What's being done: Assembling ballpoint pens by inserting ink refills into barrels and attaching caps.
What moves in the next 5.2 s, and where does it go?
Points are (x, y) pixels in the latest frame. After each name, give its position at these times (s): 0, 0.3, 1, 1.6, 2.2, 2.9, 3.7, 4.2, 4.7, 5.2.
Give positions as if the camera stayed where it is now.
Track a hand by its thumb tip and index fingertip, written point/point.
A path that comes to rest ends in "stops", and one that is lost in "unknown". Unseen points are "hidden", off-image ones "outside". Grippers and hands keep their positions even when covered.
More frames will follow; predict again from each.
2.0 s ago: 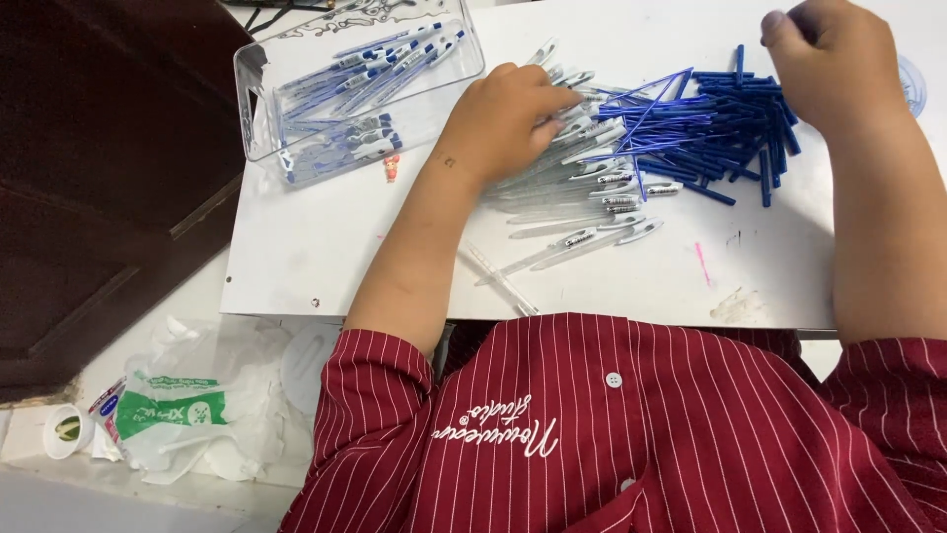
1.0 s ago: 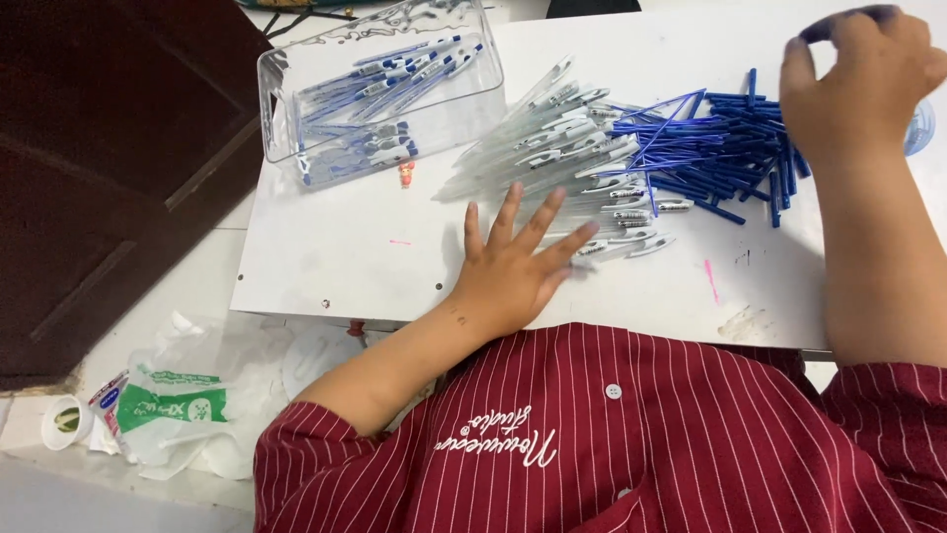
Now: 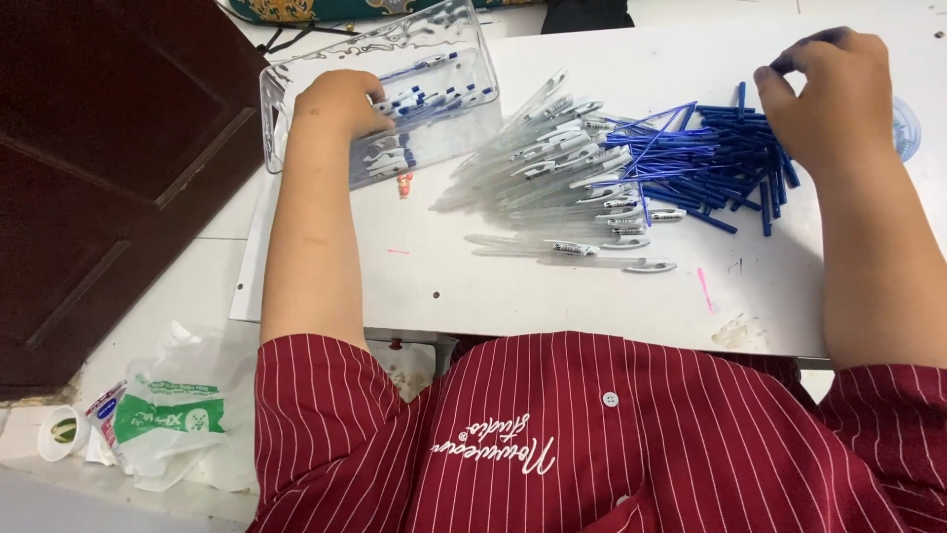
first bunch of clear pens with white clips: (377, 108) (410, 30) (637, 143) (592, 124) (589, 122) (581, 117) (620, 135) (594, 130) (518, 94) hidden
dark blue pen tube: hidden hidden hidden (706, 93) (722, 110) hidden hidden hidden hidden hidden
left hand: (388, 125)/(382, 104) (406, 56)/(405, 57) (638, 154)/(664, 109) (589, 135)/(633, 111) (586, 137)/(631, 112) (586, 114)/(614, 101) (647, 141)/(663, 152) (622, 127)/(649, 118) (541, 88)/(532, 78) (444, 88)/(415, 129)
right hand: (767, 68)/(773, 66) (761, 62)/(760, 53) (670, 144)/(669, 142) (757, 86)/(738, 92) (718, 119)/(706, 111) (794, 65)/(773, 75) (689, 95)/(667, 161) (716, 79)/(704, 142) (805, 70)/(811, 85) (794, 64)/(816, 94)

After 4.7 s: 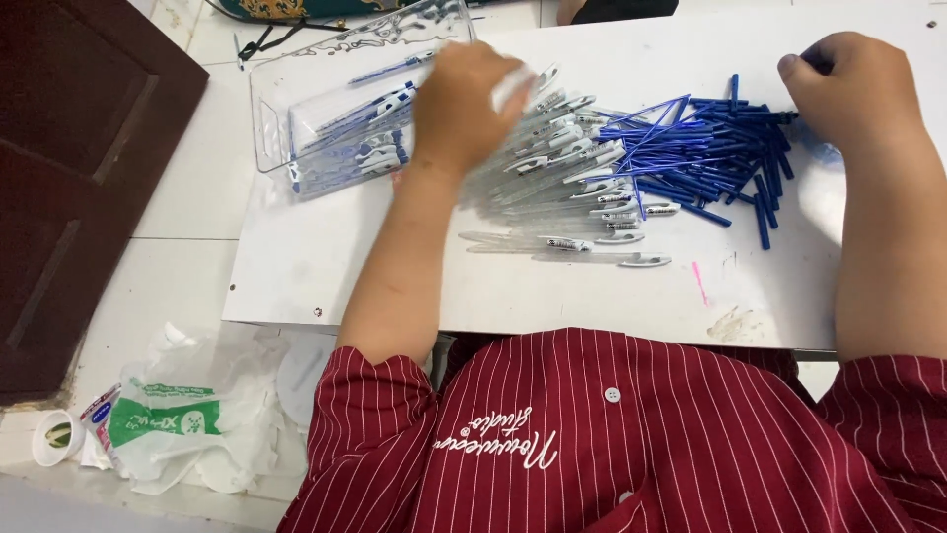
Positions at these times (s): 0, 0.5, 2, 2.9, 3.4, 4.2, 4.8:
second bunch of clear pens with white clips: hidden (406, 121) (640, 128) (568, 103) (595, 116) (570, 108) (617, 128)
left hand: (530, 82)/(521, 72) (433, 84)/(406, 125) (627, 140)/(664, 95) (561, 117)/(620, 90) (584, 132)/(641, 113) (566, 120)/(612, 84) (636, 134)/(653, 154)
right hand: (791, 61)/(798, 76) (781, 56)/(803, 85) (670, 135)/(670, 120) (810, 84)/(793, 108) (709, 99)/(696, 111) (721, 110)/(769, 146) (664, 105)/(651, 167)

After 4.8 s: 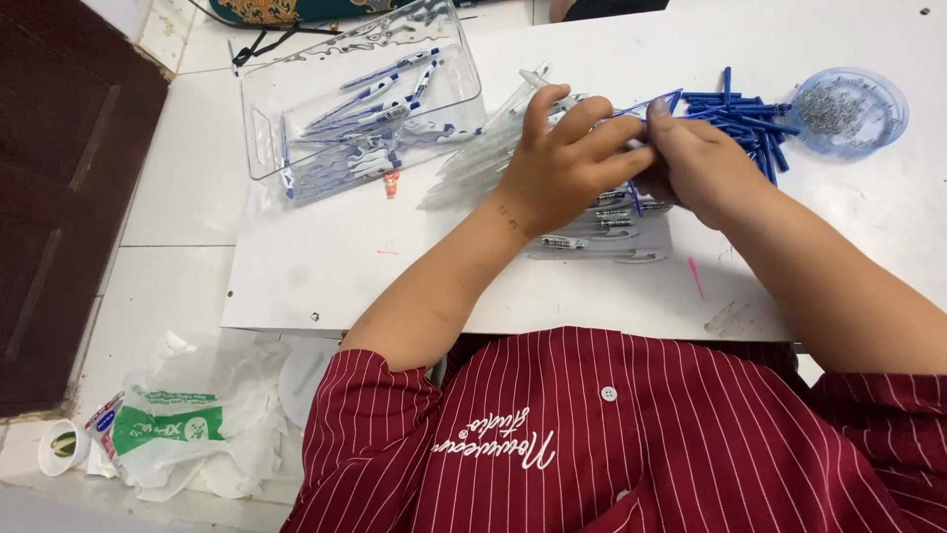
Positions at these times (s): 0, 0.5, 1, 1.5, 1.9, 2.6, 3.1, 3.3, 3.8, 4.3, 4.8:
second bunch of clear pens with white clips: (607, 126) (558, 126) hidden hidden hidden hidden hidden hidden hidden hidden hidden
third bunch of clear pens with white clips: hidden hidden hidden (399, 117) (396, 94) (609, 140) (617, 147) (614, 137) (572, 123) (595, 144) (599, 137)
left hand: (626, 132)/(643, 151) (579, 133)/(574, 98) (434, 60)/(403, 133) (430, 98)/(404, 123) (407, 52)/(389, 107) (625, 146)/(607, 139) (628, 151)/(622, 134) (623, 139)/(640, 124) (587, 123)/(603, 103) (608, 132)/(645, 147) (592, 122)/(633, 140)
right hand: (654, 102)/(643, 164) (806, 20)/(807, 65) (807, 30)/(836, 88) (803, 25)/(814, 86) (812, 7)/(820, 44) (657, 132)/(652, 122) (647, 146)/(644, 141) (664, 132)/(657, 136) (791, 76)/(773, 101) (721, 70)/(689, 103) (644, 136)/(641, 165)

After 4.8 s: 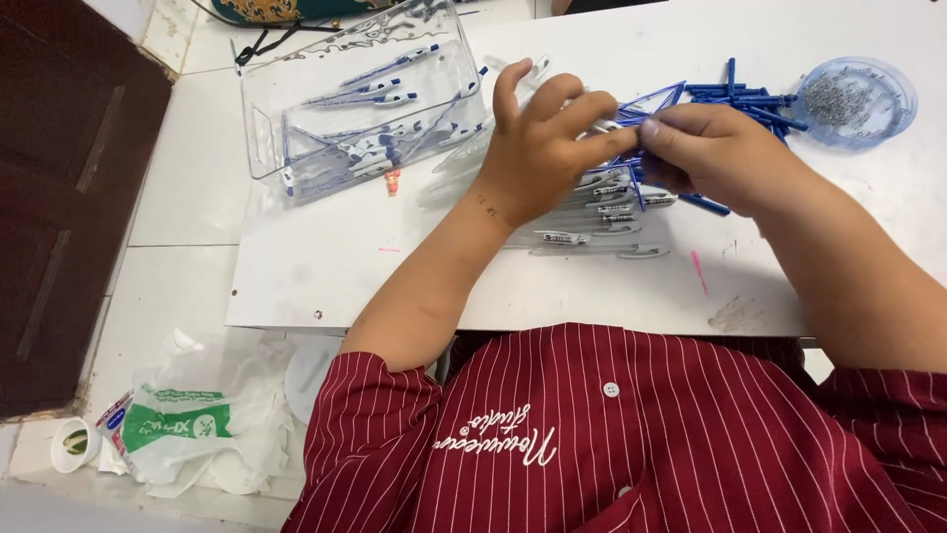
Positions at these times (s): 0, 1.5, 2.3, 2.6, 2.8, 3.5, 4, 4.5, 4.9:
third bunch of clear pens with white clips: (599, 129) (569, 112) hidden hidden hidden hidden hidden hidden hidden
fourth bunch of clear pens with white clips: hidden hidden (438, 94) (407, 25) (496, 28) (625, 118) (572, 97) (600, 125) (601, 122)
left hand: (592, 113)/(633, 132) (585, 132)/(612, 105) (484, 102)/(431, 115) (408, 43)/(393, 63) (479, 51)/(490, 24) (595, 138)/(648, 110) (579, 127)/(625, 91) (615, 124)/(653, 141) (591, 116)/(651, 127)
right hand: (645, 128)/(642, 157) (780, 15)/(773, 53) (772, 31)/(797, 46) (809, 10)/(823, 2) (745, 36)/(749, 10) (676, 110)/(671, 143) (747, 98)/(753, 131) (680, 79)/(660, 147) (663, 113)/(664, 144)

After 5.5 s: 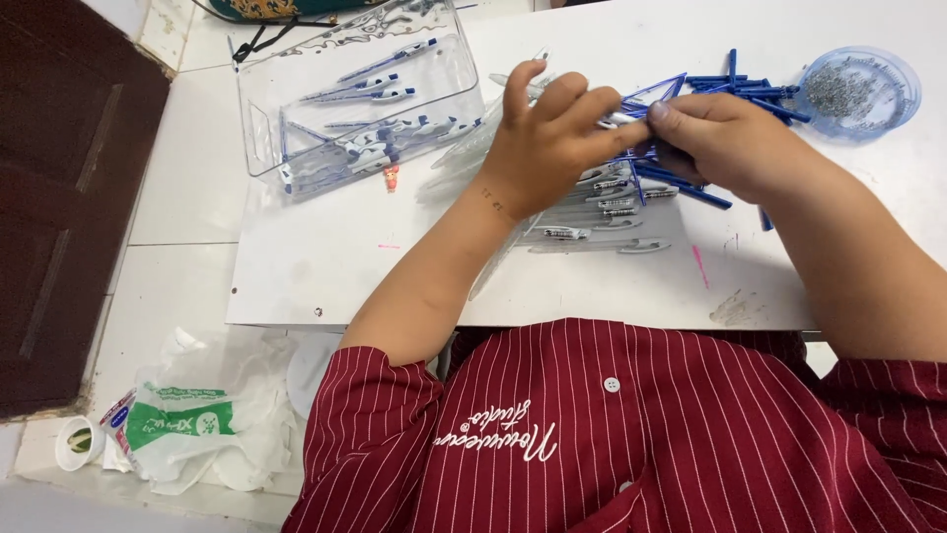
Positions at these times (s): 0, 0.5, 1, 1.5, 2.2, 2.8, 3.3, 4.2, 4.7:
fourth bunch of clear pens with white clips: (595, 113) (524, 76) (599, 106) (563, 102) hidden hidden hidden hidden hidden
clear pen barrel with white clip: hidden hidden hidden hidden (469, 258) (469, 258) (469, 258) (484, 265) (504, 261)
fifth bunch of clear pens with white clips: hidden hidden hidden hidden hidden (399, 106) (404, 34) (510, 52) (619, 75)
left hand: (596, 108)/(640, 128) (521, 92)/(590, 75) (635, 123)/(658, 140) (573, 121)/(611, 104) (420, 63)/(392, 124) (423, 64)/(383, 105) (436, 42)/(404, 37) (544, 64)/(502, 56) (641, 95)/(602, 73)
right hand: (651, 108)/(650, 145) (699, 104)/(707, 105) (678, 68)/(647, 133) (755, 16)/(735, 57) (800, 12)/(839, 73) (781, 17)/(827, 73) (621, 172)/(615, 125) (552, 251)/(552, 220) (545, 244)/(554, 223)

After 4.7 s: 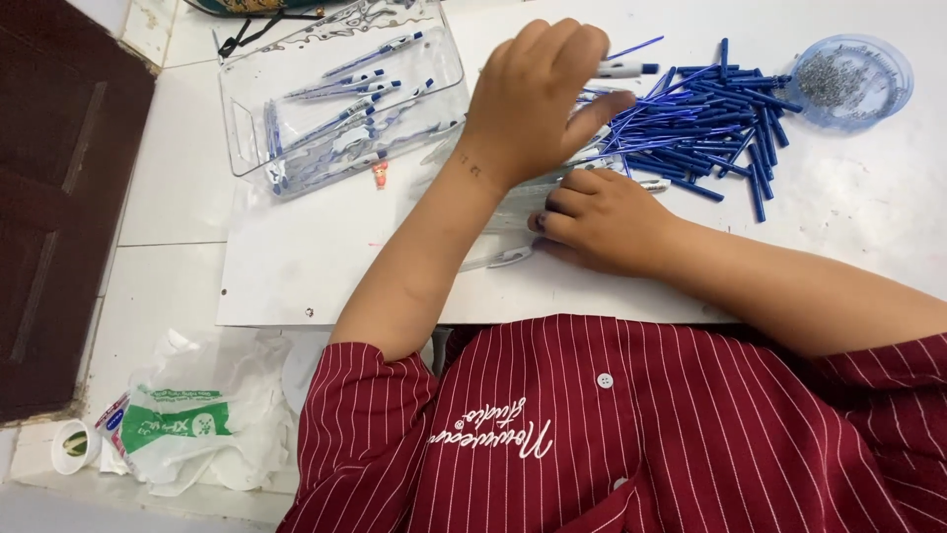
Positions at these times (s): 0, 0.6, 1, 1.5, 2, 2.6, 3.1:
fifth bunch of clear pens with white clips: (607, 70) (650, 106) (620, 103) (607, 96) (556, 78) (586, 93) (544, 81)
left hand: (630, 90)/(590, 67) (635, 110)/(640, 96) (602, 105)/(621, 89) (573, 108)/(650, 82) (531, 104)/(604, 67) (561, 116)/(630, 87) (529, 98)/(600, 57)
right hand: (537, 242)/(546, 220) (700, 71)/(690, 76) (663, 94)/(663, 98) (676, 65)/(672, 120) (775, 17)/(766, 50) (662, 101)/(656, 93) (722, 74)/(724, 75)

